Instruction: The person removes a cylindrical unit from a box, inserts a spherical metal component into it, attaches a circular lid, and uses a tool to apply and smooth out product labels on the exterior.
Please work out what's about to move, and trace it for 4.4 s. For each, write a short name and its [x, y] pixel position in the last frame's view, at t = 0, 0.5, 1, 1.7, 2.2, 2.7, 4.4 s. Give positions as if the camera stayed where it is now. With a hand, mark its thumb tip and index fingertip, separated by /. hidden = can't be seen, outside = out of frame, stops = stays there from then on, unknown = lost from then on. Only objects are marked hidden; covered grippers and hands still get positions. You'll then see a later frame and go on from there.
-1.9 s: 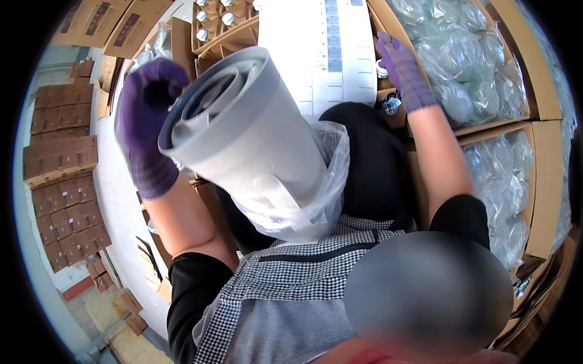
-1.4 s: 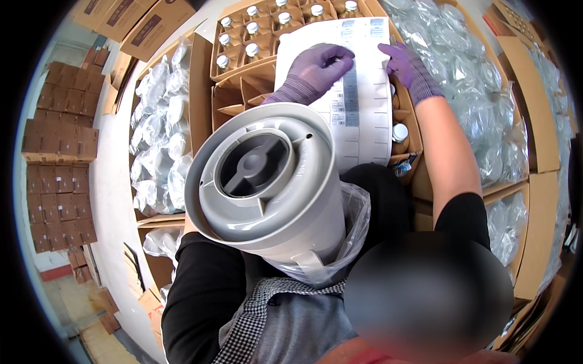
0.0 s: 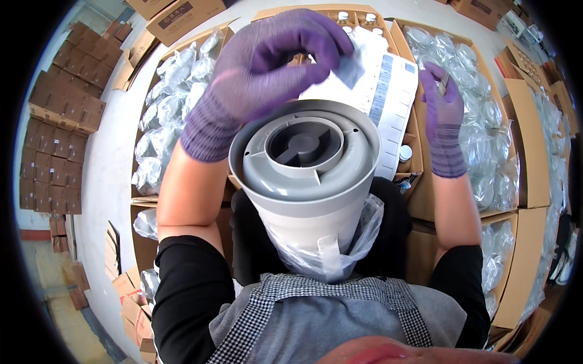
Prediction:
white thermos flask in plastic bag: [308, 191] [308, 240] [317, 223] [320, 220] [319, 225] [306, 230] [356, 253]
barcode label sticker: [357, 71] [361, 200] [331, 191] [333, 175] [320, 195] [341, 186] hidden
small blade with taped handle: [442, 86] [470, 138] [411, 156] [401, 157] [412, 208] hidden [344, 90]
left hand: [324, 64]/[325, 65] [342, 318]/[332, 201] [340, 240]/[327, 226] [310, 208]/[293, 206] [304, 217]/[278, 160] [190, 213]/[214, 125] [286, 243]/[289, 234]
right hand: [423, 76]/[422, 68] [403, 203]/[398, 166] [363, 193]/[368, 177] [350, 183]/[362, 181] [438, 210]/[378, 188] [398, 169]/[385, 123] [445, 318]/[447, 303]

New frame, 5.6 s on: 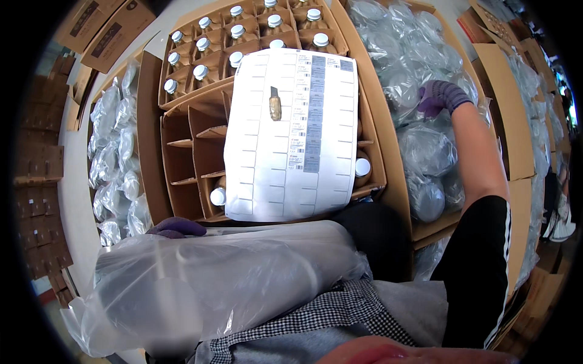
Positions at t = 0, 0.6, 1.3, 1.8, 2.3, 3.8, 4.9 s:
white thermos flask in plastic bag: [223, 282] [215, 279] [216, 275] [199, 247] [426, 100] hidden hidden
mint green thermos body: hidden hidden hidden [475, 118] [468, 194] [447, 249] [256, 323]
left hand: [178, 233]/[174, 226] [175, 233]/[170, 227] [168, 233]/[162, 225] [143, 202]/[139, 177] [396, 71]/[398, 65] [557, 271]/[520, 32] [159, 264]/[216, 251]
right hand: [423, 108]/[422, 106] [401, 80]/[400, 76] [388, 120]/[382, 116] [519, 140]/[520, 120] [449, 251]/[446, 234] [411, 232]/[407, 176] [309, 292]/[309, 262]

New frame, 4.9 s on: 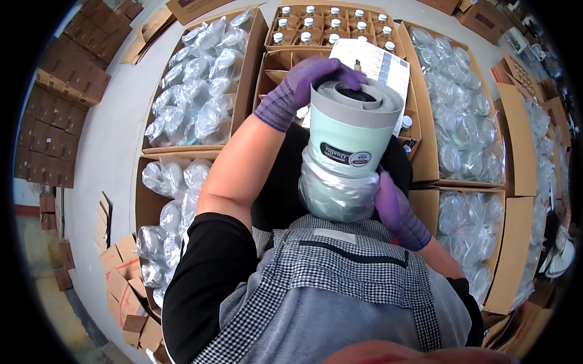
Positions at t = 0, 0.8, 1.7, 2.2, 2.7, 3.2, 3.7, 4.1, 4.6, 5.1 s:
mint green thermos body: [346, 155] [362, 101] [366, 151] [369, 146] stops
gray circular threaded lid: [357, 96] [364, 78] [378, 107] [352, 34] [362, 33] [379, 100] [379, 99] [384, 99] [393, 98] [407, 96]
shiny silver flask liner: [303, 113] [303, 113] hidden hidden hidden hidden [303, 37] [421, 55] [412, 76] [391, 117]
left hand: [332, 57]/[354, 78] [316, 157]/[371, 129] [349, 162]/[376, 86] [367, 54]/[359, 34] [376, 59]/[361, 28] [305, 118]/[311, 110] [301, 33]/[302, 9] [381, 116]/[360, 21] [416, 139]/[365, 42] [362, 120]/[382, 90]
right hand: [369, 182]/[374, 157] [411, 99]/[390, 65] [414, 123]/[391, 64] [361, 56]/[363, 24] [367, 50]/[369, 21] [375, 99]/[381, 82] [377, 100]/[382, 83] [491, 49]/[457, 18] [406, 131]/[417, 84] [401, 148]/[413, 141]

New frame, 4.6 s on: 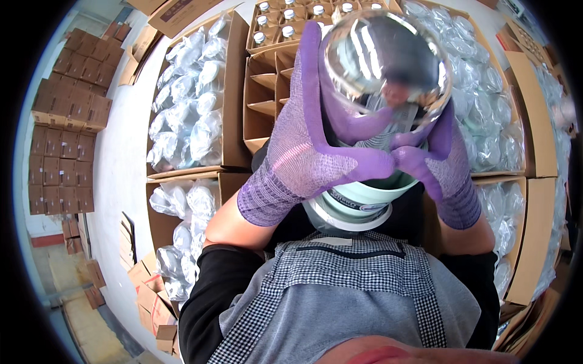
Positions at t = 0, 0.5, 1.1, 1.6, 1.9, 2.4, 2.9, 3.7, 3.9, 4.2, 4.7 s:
gray circular threaded lid: [382, 91] [393, 95] [383, 90] [332, 44] [287, 48] [364, 126] [384, 121] [312, 125] [339, 127] [336, 125] [330, 127]
shiny silver flask liner: [384, 77] [368, 134] [354, 127] [352, 142] [352, 142] hidden hidden hidden hidden hidden hidden
left hand: [393, 179]/[321, 35] [332, 142]/[361, 90] [327, 150]/[346, 96] [337, 48]/[335, 36] [238, 51]/[257, 28] [302, 175]/[343, 93] [393, 163]/[371, 105] [255, 80]/[301, 87] [297, 96]/[316, 77] [319, 162]/[307, 89] [284, 141]/[293, 78]
right hand: [390, 150]/[405, 75] [390, 165]/[407, 153] [381, 104]/[378, 82] [349, 14]/[329, 10] [432, 32]/[396, 47] [433, 62]/[375, 60] [388, 85]/[361, 78] [370, 92]/[346, 93] [383, 74]/[360, 70] [393, 83]/[360, 88] [407, 106]/[367, 75]

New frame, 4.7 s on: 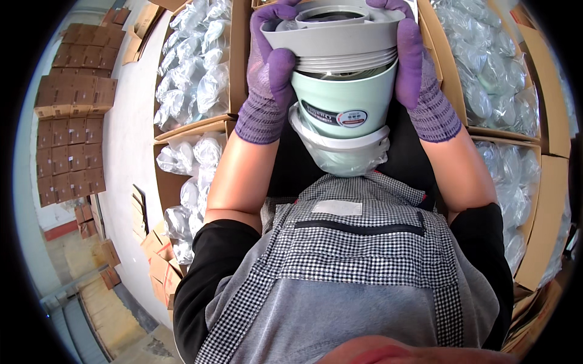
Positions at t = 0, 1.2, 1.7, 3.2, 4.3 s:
gray circular threaded lid: [335, 35] [328, 22] [378, 19] [328, 22] [317, 26]
left hand: [286, 38]/[297, 1] [254, 7]/[288, 15] [376, 30]/[367, 5] [269, 3]/outside [249, 11]/[275, 29]
right hand: [412, 17]/outside outside/[362, 8] outside/[343, 1] outside/[365, 4] [358, 13]/[346, 10]

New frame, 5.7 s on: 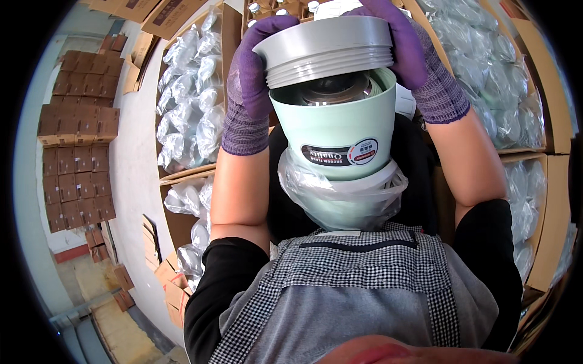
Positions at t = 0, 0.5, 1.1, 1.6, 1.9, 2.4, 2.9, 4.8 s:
gray circular threaded lid: [326, 50] [295, 7] outside outside [331, 48] [337, 85] [356, 77] [319, 75]
left hand: [230, 52]/[289, 32] [203, 30]/outside outside [250, 54]/outside [256, 67]/[307, 20] [270, 140]/[342, 60] [359, 80]/[362, 59] [263, 55]/[302, 54]
right hand: outside/[339, 31] outside outside outside/[350, 13] [412, 29]/[385, 25] [381, 17]/[336, 5] [365, 31]/[314, 31] [364, 45]/[330, 40]

